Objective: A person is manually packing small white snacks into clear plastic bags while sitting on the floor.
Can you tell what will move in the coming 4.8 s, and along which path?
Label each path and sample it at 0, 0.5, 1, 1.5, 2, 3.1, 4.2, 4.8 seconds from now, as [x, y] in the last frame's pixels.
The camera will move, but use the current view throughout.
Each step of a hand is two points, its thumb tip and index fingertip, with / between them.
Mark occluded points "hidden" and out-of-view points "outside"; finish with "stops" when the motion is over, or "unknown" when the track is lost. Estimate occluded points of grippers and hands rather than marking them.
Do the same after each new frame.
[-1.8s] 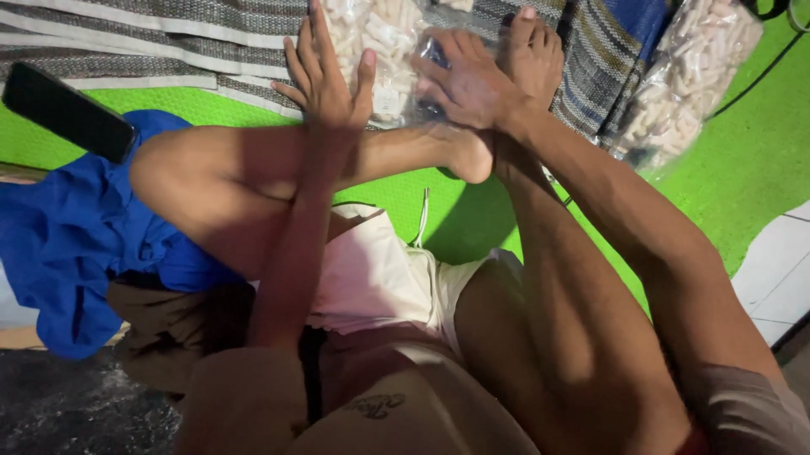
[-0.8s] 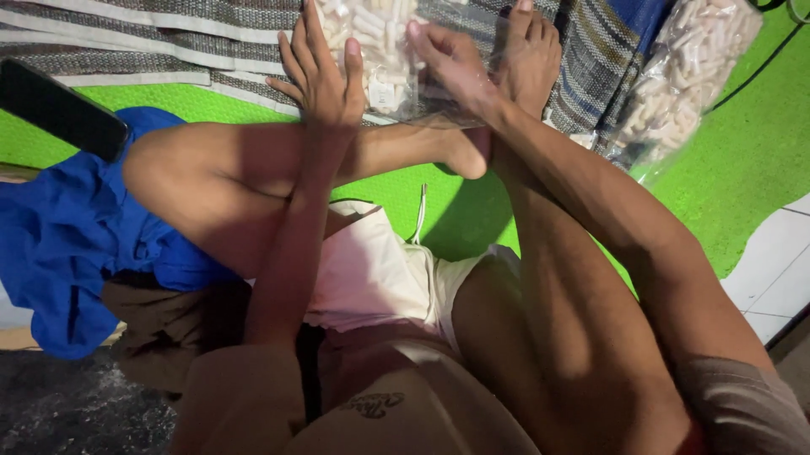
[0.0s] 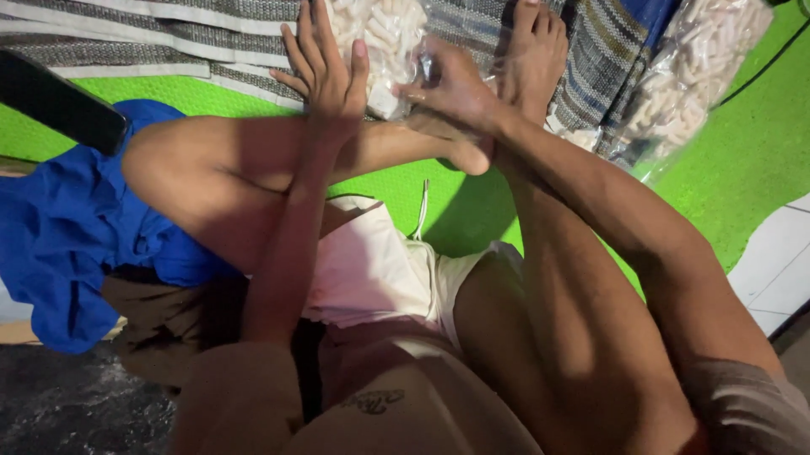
large clear plastic bag: [408, 58] [405, 64] [406, 67] [397, 69] [402, 57] [284, 42] [298, 43] [322, 49]
small packet of white snacks: hidden hidden hidden hidden [387, 32] [513, 4] [463, 75] [559, 26]
small packet of white snacks: [392, 88] [392, 95] [395, 95] [391, 98] [383, 92] [487, 75] [427, 113] [427, 113]
left hand: [362, 52]/[320, 9] [370, 101]/[324, 10] [384, 95]/[327, 14] [365, 85]/[303, 18] [342, 85]/[328, 34] [204, 64]/[205, 18] [233, 54]/[249, 14] [262, 74]/[260, 19]
right hand: [400, 99]/[412, 73] [396, 98]/[414, 76] [413, 99]/[415, 77] [407, 105]/[421, 93] [436, 93]/[427, 48] [501, 61]/outside [454, 90]/[475, 59] [559, 66]/outside

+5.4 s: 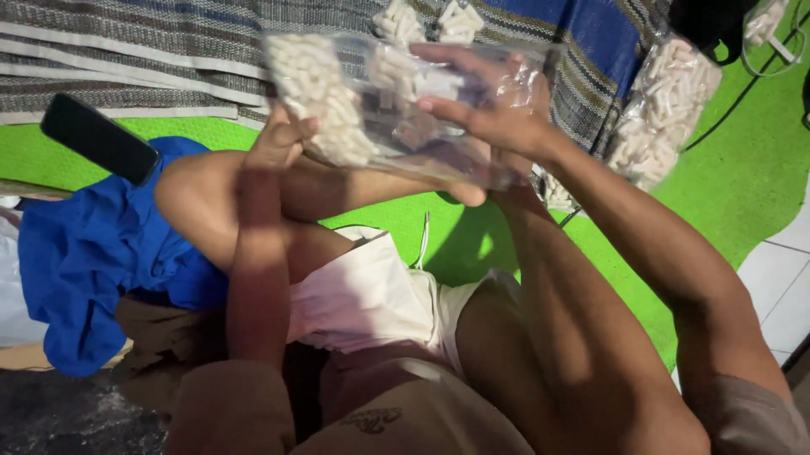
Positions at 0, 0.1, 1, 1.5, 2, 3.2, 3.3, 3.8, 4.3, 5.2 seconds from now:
large clear plastic bag: [399, 107] [415, 109] [451, 97] [449, 117] [453, 129] [392, 96] [377, 90] [369, 83] [397, 87] [285, 73]
small packet of white snacks: [418, 78] [408, 77] [419, 98] [388, 119] [382, 132] [334, 96] [315, 90] [320, 92] [347, 93] [228, 77]
small packet of white snacks: [416, 129] [416, 129] [416, 129] [416, 129] [416, 129] [416, 129] [416, 129] hidden hidden [437, 124]
left hand: [304, 117]/[312, 75] [309, 109]/[323, 81] [335, 121]/[353, 77] [388, 141]/[388, 88] [387, 156]/[395, 101] [345, 118]/[345, 90] [344, 113]/[334, 94] [354, 108]/[351, 93] [379, 106]/[372, 83] [237, 63]/[220, 51]
right hand: [426, 111]/[419, 50] [413, 108]/[410, 51] [425, 108]/[420, 58] [400, 133]/[390, 101] [410, 141]/[395, 132] [452, 152]/[466, 129] [503, 154]/[461, 116] [464, 76]/outside [427, 109]/[424, 95] [424, 129]/[439, 99]

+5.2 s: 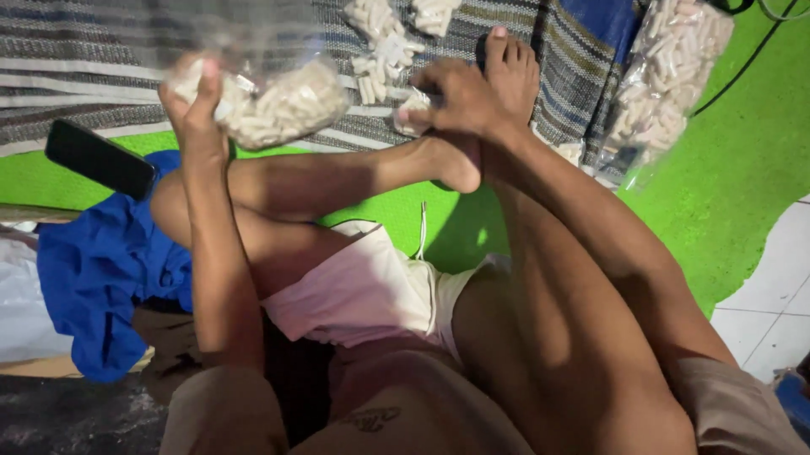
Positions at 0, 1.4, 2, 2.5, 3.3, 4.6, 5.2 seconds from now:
large clear plastic bag: [259, 76] [347, 65] [341, 75] [373, 121] [418, 188] [423, 171] [427, 175]
small packet of white snacks: [202, 86] [293, 98] [305, 103] hidden hidden hidden hidden
small packet of white snacks: [415, 114] hidden [357, 40] hidden hidden [438, 169] [442, 177]
left hand: [209, 71]/[191, 60] [324, 115]/[317, 92] [324, 120]/[316, 96] [348, 125]/[336, 99] [395, 230]/[361, 215] [425, 197]/[425, 196] [430, 195]/[430, 195]

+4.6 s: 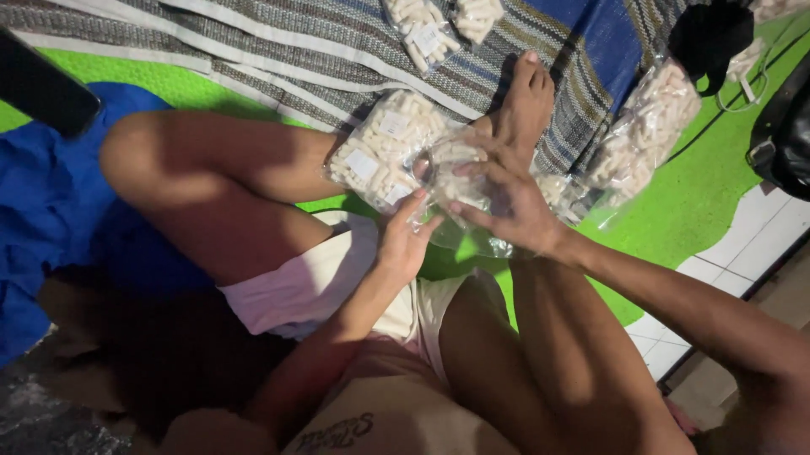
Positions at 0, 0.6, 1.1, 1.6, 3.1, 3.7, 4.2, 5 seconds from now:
large clear plastic bag: [430, 171] [430, 175] [431, 177] [425, 174] [425, 176] [421, 177] [425, 191] [452, 242]
small packet of white snacks: [458, 177] [453, 184] [429, 193] [423, 187] [418, 190] [402, 189] [394, 191] [392, 219]
left hand: [418, 195]/[418, 194] [423, 194]/[422, 193] [407, 186]/[415, 183] [414, 182]/[421, 175] [406, 176]/[413, 171] [409, 177]/[415, 175] [394, 182]/[402, 181] [410, 234]/[407, 207]
right hand: [448, 209]/[449, 165] [454, 188]/[454, 147] [431, 188]/[431, 165] [440, 170]/[444, 152] [437, 192]/[439, 156] [433, 195]/[434, 151] [466, 232]/[443, 198] [652, 262]/[656, 255]

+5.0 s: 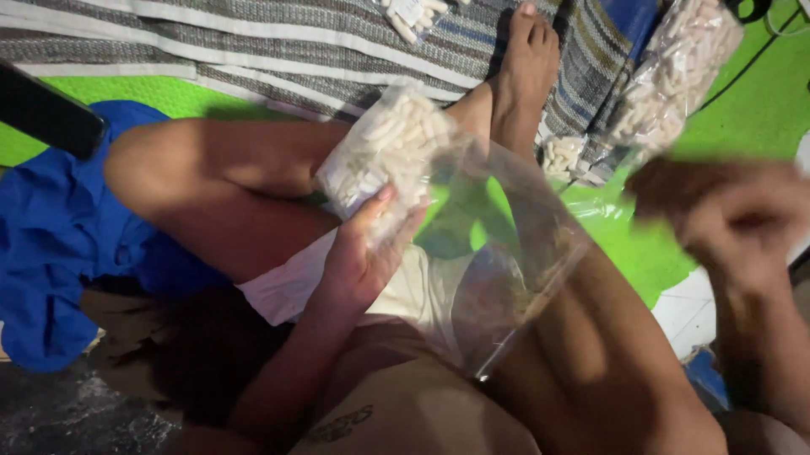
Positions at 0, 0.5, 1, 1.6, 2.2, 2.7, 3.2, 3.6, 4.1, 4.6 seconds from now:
large clear plastic bag: [449, 221] [477, 234] [435, 147] [405, 109] [367, 90] [301, 77] [393, 102] [382, 88] [392, 67] [403, 76]
left hand: [405, 216]/[401, 189] [418, 182]/[438, 181] [451, 189]/[439, 123] [394, 147]/[387, 92] [374, 130]/[358, 71] [352, 127]/[321, 78] [341, 92]/[375, 99] [341, 106]/[381, 85] [381, 91]/[400, 88] [405, 110]/[411, 84]
right hand: [660, 228]/[661, 220] [514, 227]/[467, 194] [470, 157]/[466, 133] [498, 88]/[479, 64] [445, 121]/[428, 99] [506, 62]/[498, 12] [521, 236]/[505, 213] [483, 205]/[463, 161] [445, 150]/[424, 89] [462, 71]/[533, 18]

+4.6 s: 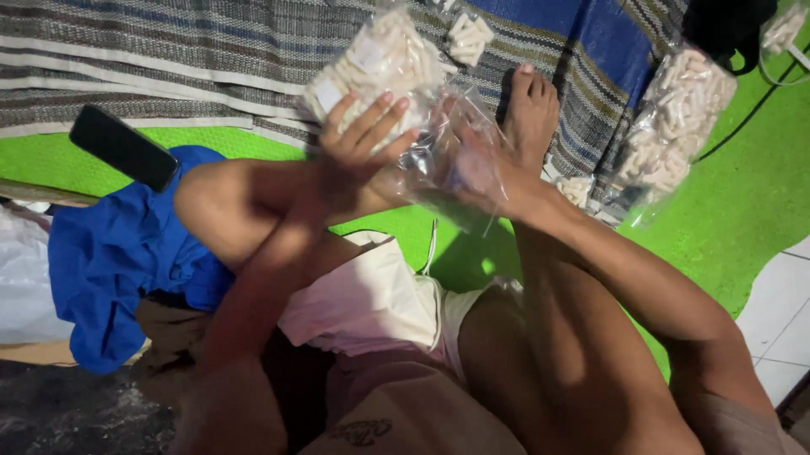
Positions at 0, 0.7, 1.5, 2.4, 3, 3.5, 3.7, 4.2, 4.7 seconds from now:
large clear plastic bag: [408, 120] [431, 146] [433, 133] [451, 137] [450, 139] [454, 134] [465, 131] [459, 130] [453, 128]
small packet of white snacks: hidden hidden hidden [420, 159] [430, 151] [433, 146] stops
left hand: [410, 149]/[413, 126] [439, 202]/[375, 138] [386, 108]/[355, 89] [382, 109]/[380, 81] [380, 109]/[378, 80] [386, 108]/[386, 93] [386, 117]/[385, 89] [398, 140]/[400, 97] [398, 144]/[409, 100]
right hand: [461, 113]/[520, 64] [426, 151]/[459, 112] [431, 147]/[441, 126] [425, 165]/[404, 120] [423, 156]/[414, 107] [426, 154]/[420, 106] [442, 143]/[434, 107] [445, 138]/[438, 101] [447, 151]/[438, 113]

